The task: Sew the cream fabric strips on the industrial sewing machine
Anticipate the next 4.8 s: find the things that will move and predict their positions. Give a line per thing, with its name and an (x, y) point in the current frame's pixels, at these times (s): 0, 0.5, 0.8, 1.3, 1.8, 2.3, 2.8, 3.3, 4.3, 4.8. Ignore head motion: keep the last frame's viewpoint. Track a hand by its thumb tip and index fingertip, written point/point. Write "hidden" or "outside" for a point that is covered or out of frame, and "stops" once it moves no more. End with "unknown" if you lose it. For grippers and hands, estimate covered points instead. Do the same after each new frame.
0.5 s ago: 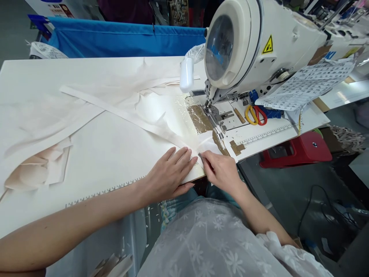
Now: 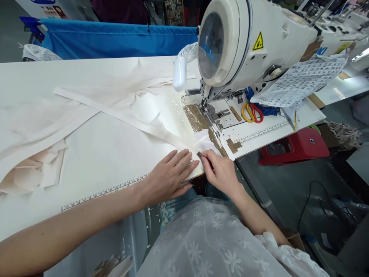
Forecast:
small flat metal scraper: (199, 155) (207, 164) (198, 153) (194, 150) (210, 159) (201, 155) (217, 160) (196, 150) (201, 153) (205, 158)
left hand: (192, 183)/(197, 162) (192, 183)/(197, 162) (190, 170)/(189, 152) (190, 177)/(193, 157) (190, 176)/(194, 157) (192, 179)/(198, 162) (191, 176)/(193, 157) (191, 175)/(194, 156) (192, 175)/(198, 158) (191, 175)/(198, 159)
right hand: (204, 158)/(200, 159) (211, 167)/(208, 169) (203, 157)/(201, 159) (197, 152)/(195, 153) (214, 161)/(211, 163) (204, 158)/(201, 158) (221, 165)/(217, 165) (200, 152)/(197, 152) (205, 156)/(201, 156) (210, 160)/(207, 163)

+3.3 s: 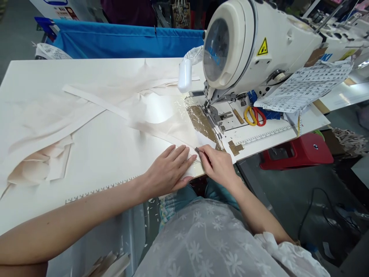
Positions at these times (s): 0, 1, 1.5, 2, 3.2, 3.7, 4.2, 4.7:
small flat metal scraper: (197, 150) (202, 154) (207, 159) (207, 158) (210, 160) (216, 165) (215, 163) (216, 160)
left hand: (192, 175)/(195, 157) (193, 175)/(199, 159) (192, 175)/(199, 160) (195, 176)/(201, 160) (200, 183)/(207, 166) (201, 183)/(208, 165) (199, 181)/(208, 166) (199, 180)/(208, 166)
right hand: (201, 153)/(198, 152) (206, 156)/(203, 157) (211, 161)/(208, 164) (212, 160)/(208, 162) (214, 162)/(210, 163) (222, 168)/(217, 171) (220, 165)/(215, 166) (221, 162)/(217, 162)

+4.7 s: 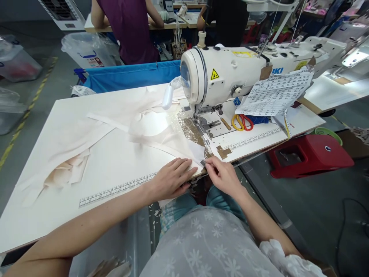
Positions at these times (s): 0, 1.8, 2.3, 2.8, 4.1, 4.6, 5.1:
small flat metal scraper: (204, 163) hidden hidden (172, 178) hidden hidden (220, 176)
cream fabric strip with sheer panel: hidden hidden (105, 125) (131, 142) (199, 171) (220, 165) (197, 167)
left hand: (189, 183)/(197, 169) (169, 219)/(167, 216) (116, 132)/(110, 126) (113, 163)/(120, 161) (155, 156)/(162, 157) (175, 142)/(179, 144) (171, 167)/(172, 155)
right hand: (207, 165)/(205, 165) (207, 181)/(208, 183) unknown

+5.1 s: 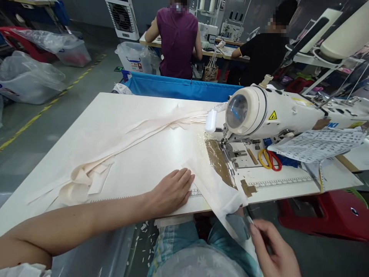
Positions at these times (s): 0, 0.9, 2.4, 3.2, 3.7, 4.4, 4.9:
small flat metal scraper: (249, 221) (188, 163) (205, 180) (201, 172) (209, 181) stops
cream fabric strip with sheer panel: (222, 200) (225, 200) (204, 182) (213, 172) (213, 174) stops
left hand: (190, 190)/(194, 176) (192, 192)/(190, 176) (191, 196)/(196, 181) (195, 201)/(198, 178) (198, 201)/(202, 182) (199, 204)/(205, 185) (199, 204)/(207, 188)
right hand: (242, 218)/(240, 216) (190, 164)/(188, 165) (208, 185)/(205, 183) (203, 175)/(199, 174) (213, 185)/(209, 184) (212, 187)/(209, 188) (214, 186)/(210, 184)

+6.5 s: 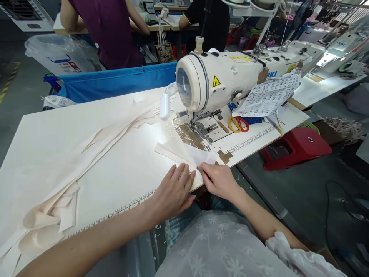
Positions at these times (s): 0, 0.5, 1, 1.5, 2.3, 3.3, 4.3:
small flat metal scraper: (199, 168) (200, 168) (208, 169) (200, 167) (197, 165) (198, 163) (199, 163)
cream fabric strip with sheer panel: (193, 158) (193, 157) (194, 158) (192, 155) (190, 155) (186, 152) (184, 151)
right hand: (203, 171)/(201, 174) (203, 170)/(200, 171) (211, 171)/(208, 172) (204, 169)/(201, 168) (201, 167)/(198, 168) (201, 165)/(198, 164) (204, 166)/(200, 165)

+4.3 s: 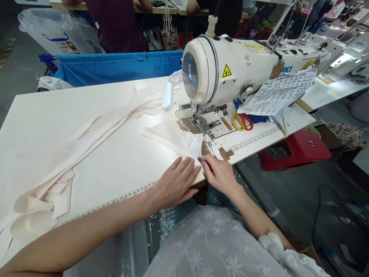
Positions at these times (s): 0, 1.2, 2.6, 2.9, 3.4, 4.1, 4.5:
cream fabric strip with sheer panel: (184, 145) (177, 143) (169, 145) stops

